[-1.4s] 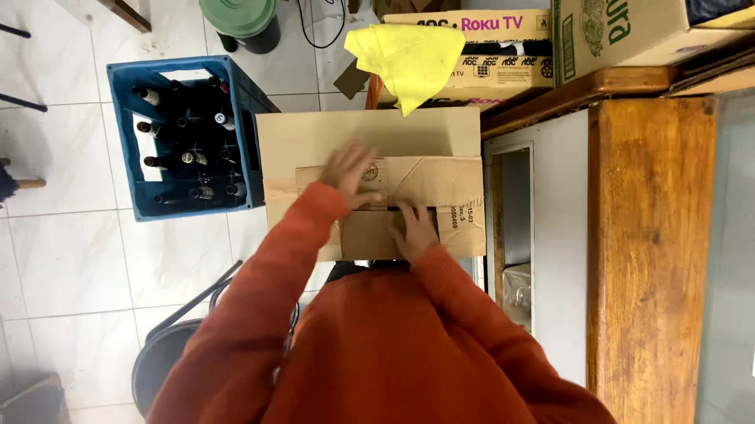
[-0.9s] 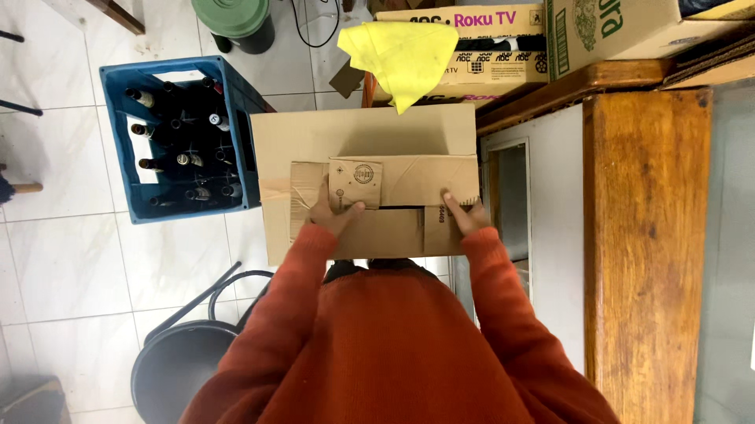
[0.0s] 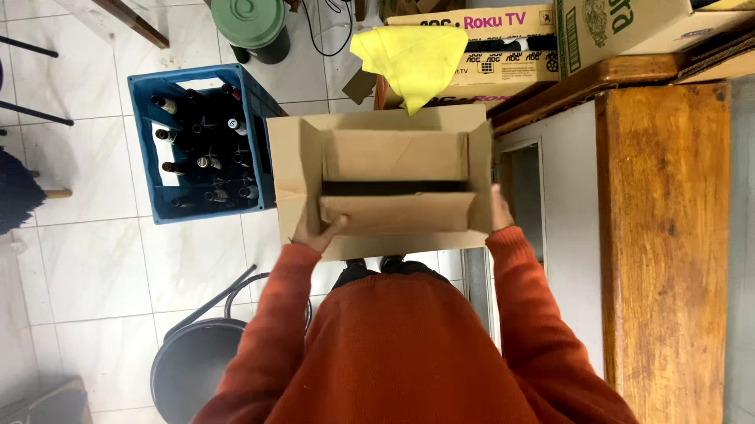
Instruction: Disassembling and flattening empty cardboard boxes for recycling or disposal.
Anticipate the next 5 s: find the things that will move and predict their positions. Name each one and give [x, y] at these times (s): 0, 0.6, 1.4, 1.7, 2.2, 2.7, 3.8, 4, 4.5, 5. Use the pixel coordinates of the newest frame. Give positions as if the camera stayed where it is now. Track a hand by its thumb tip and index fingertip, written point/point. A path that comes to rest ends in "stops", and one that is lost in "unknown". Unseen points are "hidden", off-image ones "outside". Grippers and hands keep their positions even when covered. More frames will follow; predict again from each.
small brown cardboard box: [396, 183] [395, 186] [396, 180] [396, 177] [398, 181] [396, 180] [400, 186] [401, 195] [404, 175] [724, 244]
left hand: [347, 221]/[320, 197] [354, 222]/[327, 187] [424, 173]/[427, 143] [423, 141]/[419, 128] [422, 178]/[412, 164] [361, 201]/[367, 184] [360, 192]/[327, 155] [352, 184]/[323, 167] [326, 180]/[317, 162] [542, 204]/[558, 118]
right hand: [497, 181]/[491, 190] [377, 212]/[394, 178] [445, 201]/[457, 155] [460, 214]/[456, 183] [417, 215]/[416, 183] [373, 206]/[389, 184] [445, 187]/[474, 175] [469, 164]/[479, 174] [499, 192]/[491, 178] [725, 381]/[747, 316]

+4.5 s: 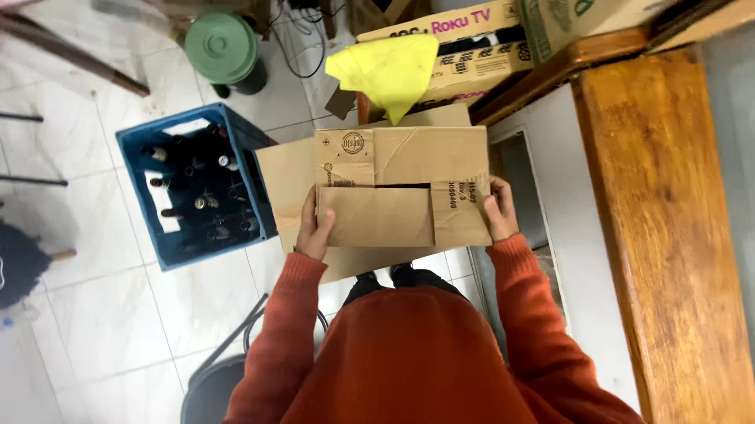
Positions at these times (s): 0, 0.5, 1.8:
small brown cardboard box: [402, 186] [728, 210] outside
left hand: [328, 203]/[315, 186] [544, 197]/[544, 110] [693, 207]/[728, 161]
right hand: [497, 187]/[487, 174] [754, 342]/outside [694, 324]/[681, 293]

